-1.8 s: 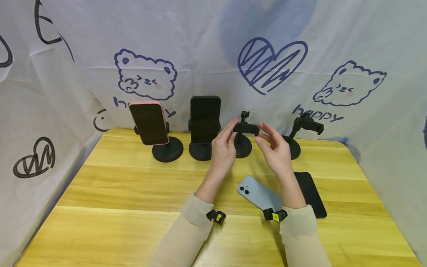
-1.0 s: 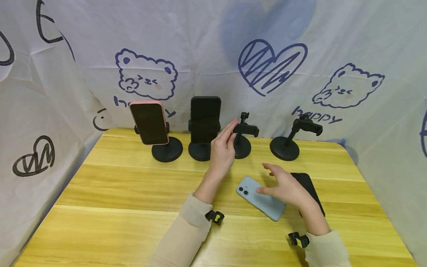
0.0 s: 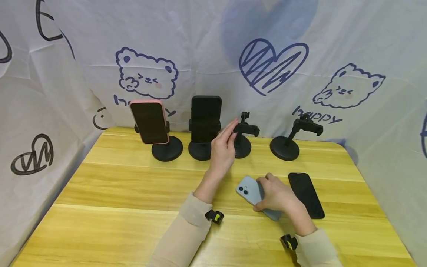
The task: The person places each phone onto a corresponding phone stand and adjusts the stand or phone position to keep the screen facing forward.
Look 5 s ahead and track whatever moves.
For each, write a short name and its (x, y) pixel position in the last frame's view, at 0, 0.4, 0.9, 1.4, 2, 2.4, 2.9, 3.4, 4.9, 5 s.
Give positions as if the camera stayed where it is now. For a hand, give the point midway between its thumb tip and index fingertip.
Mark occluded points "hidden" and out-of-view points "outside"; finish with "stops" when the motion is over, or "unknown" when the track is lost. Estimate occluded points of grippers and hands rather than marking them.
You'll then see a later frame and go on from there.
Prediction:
light blue phone: (259, 197) (259, 197) (260, 183) (260, 163) (261, 144) (263, 137) (263, 138) (258, 145) (252, 138) (252, 137)
left hand: (235, 127) (235, 127) (235, 127) (234, 127) (234, 127) (234, 125) (243, 124) (244, 134) (248, 134) (248, 133)
right hand: (252, 192) (253, 191) (254, 178) (258, 162) (261, 144) (260, 138) (261, 138) (254, 146) (249, 140) (248, 139)

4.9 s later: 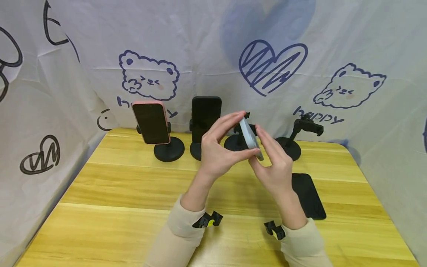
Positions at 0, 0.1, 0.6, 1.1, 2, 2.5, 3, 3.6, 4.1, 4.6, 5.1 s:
light blue phone: (251, 137) (250, 136) (251, 134) (260, 135) (262, 134) (260, 135) (265, 131) (283, 105) (268, 104) (262, 105) (260, 106)
left hand: (247, 133) (247, 133) (250, 131) (241, 124) (241, 136) (241, 132) (242, 128) (235, 123) (233, 124) stops
right hand: (249, 140) (248, 139) (249, 140) (255, 141) (259, 137) (258, 143) (264, 136) (280, 112) (266, 110) (263, 112) (259, 110)

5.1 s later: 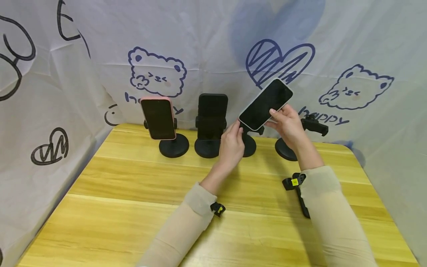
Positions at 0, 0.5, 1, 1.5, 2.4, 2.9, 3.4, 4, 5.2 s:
light blue phone: (266, 105) (265, 105) (265, 105) (264, 105) (259, 106) (254, 108) (253, 106) (251, 108) (251, 113)
right hand: (264, 108) (261, 111) (261, 111) (260, 112) (256, 111) (251, 111) (259, 102) (258, 101) (258, 107)

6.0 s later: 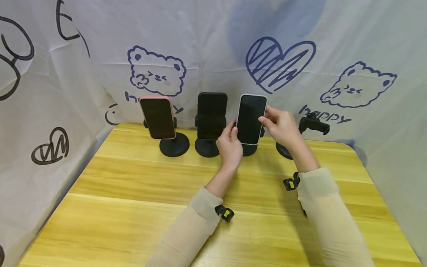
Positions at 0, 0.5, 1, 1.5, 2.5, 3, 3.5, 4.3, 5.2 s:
black phone stand: (303, 128) (303, 128) (303, 128) (303, 128) (303, 128) (292, 138) (281, 147) (273, 156) (286, 150)
left hand: (232, 123) (232, 123) (234, 122) (234, 124) (236, 131) (248, 136) (249, 138) (251, 140) (273, 142)
right hand: (258, 113) (257, 117) (259, 115) (274, 117) (299, 132) (292, 129) (281, 138) (272, 148) (283, 141)

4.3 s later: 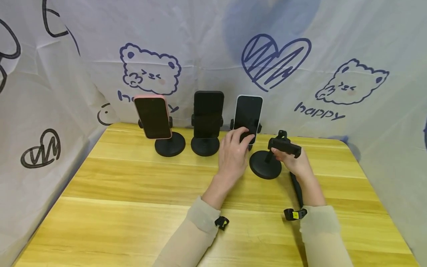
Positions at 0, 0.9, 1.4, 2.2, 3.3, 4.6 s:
black phone: (297, 190) (297, 190) (297, 190) (297, 190) (297, 190) (306, 190)
black phone stand: (274, 154) (282, 152) (277, 153) stops
left hand: (248, 139) (270, 140) (270, 141) (269, 139) (272, 142) (273, 143)
right hand: (268, 146) (280, 139) (274, 141) (273, 141) (300, 141) (298, 184)

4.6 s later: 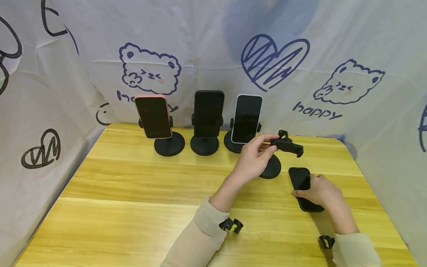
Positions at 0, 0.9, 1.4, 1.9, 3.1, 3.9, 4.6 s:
black phone: (306, 188) (306, 178) (311, 158) (322, 140) (337, 139) (297, 152) (284, 158)
black phone stand: (276, 154) (276, 153) (275, 153) (276, 153) (265, 171) stops
left hand: (272, 142) (273, 143) (273, 143) (272, 142) (267, 134) (260, 147) (251, 143)
right hand: (296, 182) (300, 173) (305, 156) (314, 141) (305, 138) (273, 145) (272, 146)

